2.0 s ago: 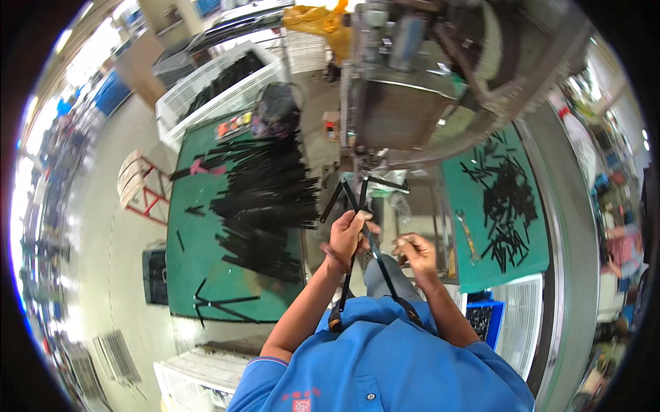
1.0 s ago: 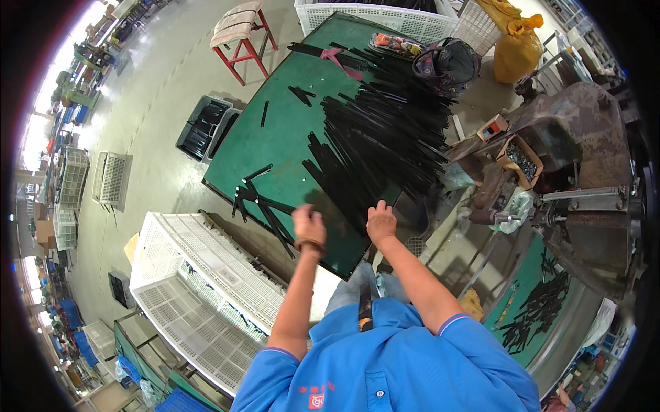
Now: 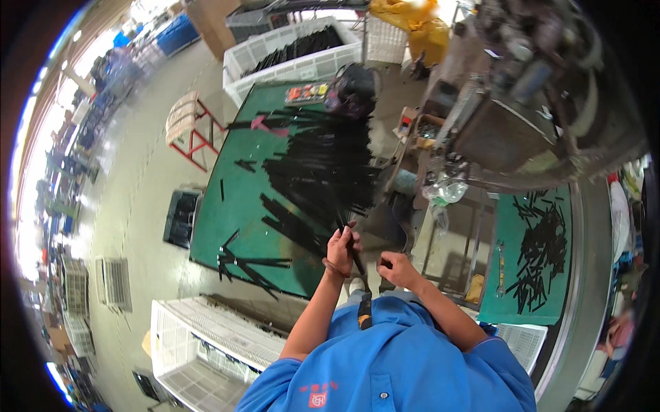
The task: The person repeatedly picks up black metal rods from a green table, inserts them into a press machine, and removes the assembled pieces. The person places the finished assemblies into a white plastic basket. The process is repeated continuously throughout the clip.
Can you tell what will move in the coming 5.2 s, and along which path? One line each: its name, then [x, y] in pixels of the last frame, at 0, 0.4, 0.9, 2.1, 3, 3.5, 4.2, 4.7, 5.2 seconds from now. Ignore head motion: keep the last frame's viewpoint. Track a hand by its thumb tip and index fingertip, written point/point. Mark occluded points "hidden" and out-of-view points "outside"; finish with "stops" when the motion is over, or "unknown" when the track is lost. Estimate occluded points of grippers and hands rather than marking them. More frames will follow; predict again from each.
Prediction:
black crossed metal strip assembly: [345, 232] [414, 218] [416, 218] [441, 218] [425, 213] [428, 213] [418, 222] stops
left hand: [347, 227]/[353, 223] [415, 223]/[423, 223] [420, 221]/[425, 219] [435, 214]/[449, 200] [418, 227]/[426, 223] [420, 224]/[429, 223] [422, 210]/[428, 214] stops
right hand: [381, 267]/[383, 268] [452, 244]/[452, 246] [456, 209]/[454, 213] [454, 215]/[446, 217] [440, 232]/[441, 212] [442, 230]/[445, 209] [439, 262]/[435, 244] [435, 173]/[436, 168] [434, 171]/[436, 167]

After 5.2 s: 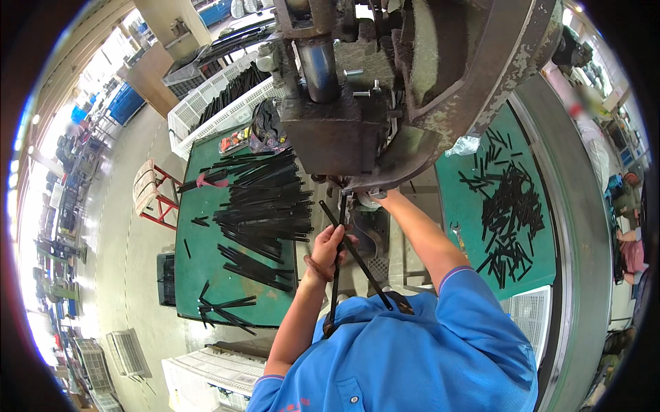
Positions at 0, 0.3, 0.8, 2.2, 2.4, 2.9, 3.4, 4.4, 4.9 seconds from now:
black crossed metal strip assembly: [341, 235] [342, 234] [333, 241] [334, 250] [341, 245] [345, 234] [344, 232] [339, 234] [297, 252]
short black metal strip: hidden hidden hidden [483, 243] [417, 220] [357, 207] [360, 212] [364, 197] [313, 205]
short black metal strip: hidden hidden hidden hidden [434, 245] [408, 250] [381, 255] [383, 261] [337, 212]
left hand: [340, 227]/[348, 228] [341, 226]/[350, 228] [332, 228]/[341, 228] [329, 229]/[336, 231] [337, 228]/[345, 229] [344, 225]/[352, 226] [345, 225]/[354, 229] [340, 226]/[350, 228] [294, 244]/[304, 243]
right hand: [360, 179]/[362, 174] [368, 176]/[370, 171] [341, 191]/[340, 192] [483, 245]/[481, 241] [419, 238]/[417, 235] [368, 224]/[367, 227] [387, 244]/[389, 252] [393, 244]/[393, 249] [347, 199]/[348, 205]

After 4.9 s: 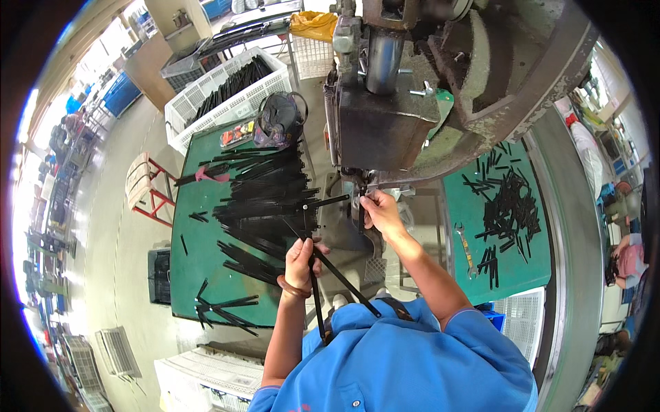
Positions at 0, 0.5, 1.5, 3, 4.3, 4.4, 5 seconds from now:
black crossed metal strip assembly: [310, 249] [329, 255] [361, 243] [375, 233] [233, 322] [227, 319] [222, 306]
short black metal strip: [329, 201] [340, 207] hidden [390, 215] hidden hidden hidden
short black metal strip: [362, 208] [359, 212] [359, 212] [348, 213] hidden hidden hidden
left hand: [308, 241]/[318, 240] [321, 247]/[331, 247] [357, 239]/[367, 241] [381, 224]/[386, 228] [247, 317]/[249, 301] [241, 313]/[243, 299] [226, 301]/[212, 303]
right hand: [361, 197]/[361, 203] [371, 172]/[376, 168] [374, 179]/[372, 188] [391, 264]/[381, 266] [302, 224]/[302, 224] [304, 224]/[304, 222] [317, 251]/[317, 253]

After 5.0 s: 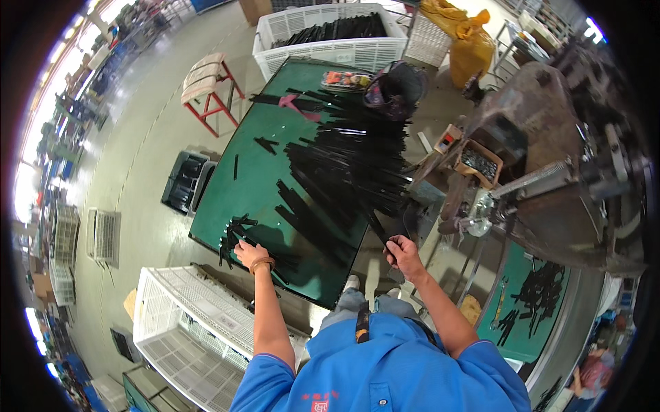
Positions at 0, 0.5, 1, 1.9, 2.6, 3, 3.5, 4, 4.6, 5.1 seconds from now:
black crossed metal strip assembly: [376, 225] [412, 232] [453, 252] [444, 247] [436, 242] [436, 241] [466, 239] [458, 239] [455, 244] [459, 249]
left hand: [256, 245]/[240, 241] [414, 235]/[419, 231] [460, 238]/[465, 237] [452, 232]/[454, 234] [432, 231]/[438, 231] [432, 239]/[432, 236] [476, 238]/[471, 241] [452, 231]/[444, 228] [444, 260]/[448, 263] [451, 259]/[456, 260]
right hand: [389, 243]/[387, 244] [437, 257]/[434, 257] [468, 193]/[474, 184] [471, 210]/[465, 217] [475, 242]/[472, 236] [464, 267]/[459, 264] [466, 261]/[467, 260] [456, 265]/[457, 265] [460, 263]/[459, 265] [467, 269]/[467, 271]

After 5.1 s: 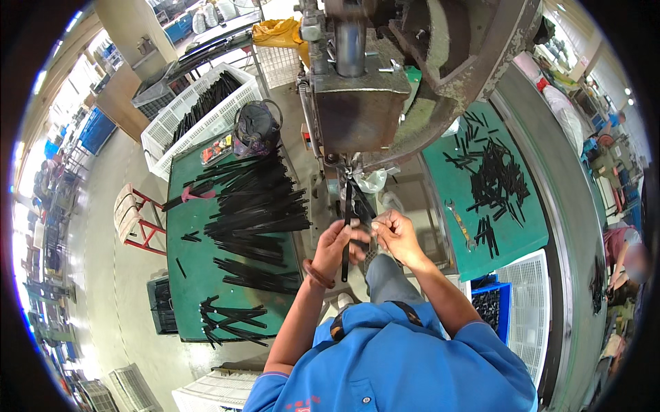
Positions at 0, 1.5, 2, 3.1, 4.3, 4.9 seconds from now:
black crossed metal strip assembly: [352, 214] [342, 225] [339, 231] [349, 221] stops
short black metal strip: hidden hidden [489, 240] [365, 195] [362, 196] [370, 179]
left hand: [348, 227]/[358, 225] [339, 218]/[347, 217] [334, 221]/[342, 220] [348, 214]/[355, 216] stops
right hand: [375, 224]/[377, 225] [333, 180]/[336, 174] [487, 247]/[497, 243] [376, 206]/[378, 206] [405, 237]/[407, 246] [407, 229]/[409, 239]

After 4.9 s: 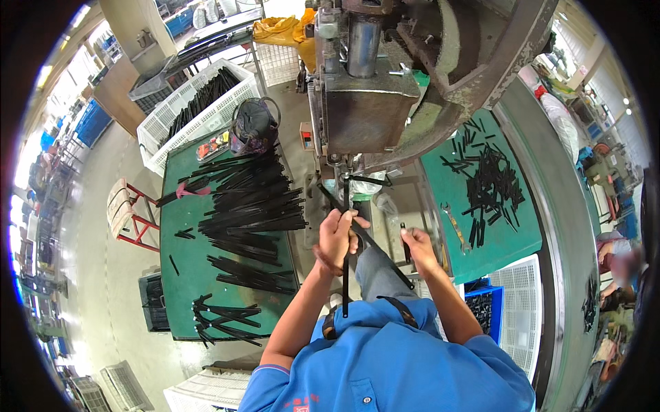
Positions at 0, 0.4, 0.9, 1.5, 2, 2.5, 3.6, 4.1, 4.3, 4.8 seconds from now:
black crossed metal strip assembly: [348, 219] [289, 255] [292, 268] [324, 254] [331, 253] [340, 243] [365, 218] [367, 217] [364, 212] [218, 329]
short black metal strip: [369, 180] [360, 188] [348, 198] [333, 210] [341, 210] [356, 201] [387, 187] [390, 184] [387, 176] hidden
short black metal strip: [405, 243] [354, 194] [344, 204] [344, 204] [344, 204] [344, 204] [342, 205] [342, 205] [337, 199] hidden
left hand: [350, 212]/[356, 215] [287, 250]/[296, 248] [288, 264]/[296, 260] [322, 251]/[331, 248] [330, 251]/[338, 249] [340, 239]/[349, 237] [367, 214]/[374, 215] [371, 210]/[378, 211] [367, 210]/[374, 211] [211, 317]/[214, 320]
right hand: [403, 231]/[405, 241] [346, 187]/[348, 190] [355, 205]/[363, 200] [351, 167]/[354, 159] [369, 162]/[367, 158] [350, 175]/[351, 183] [382, 245]/[386, 245] [385, 241]/[389, 244] [385, 241]/[387, 243] [313, 280]/[313, 275]

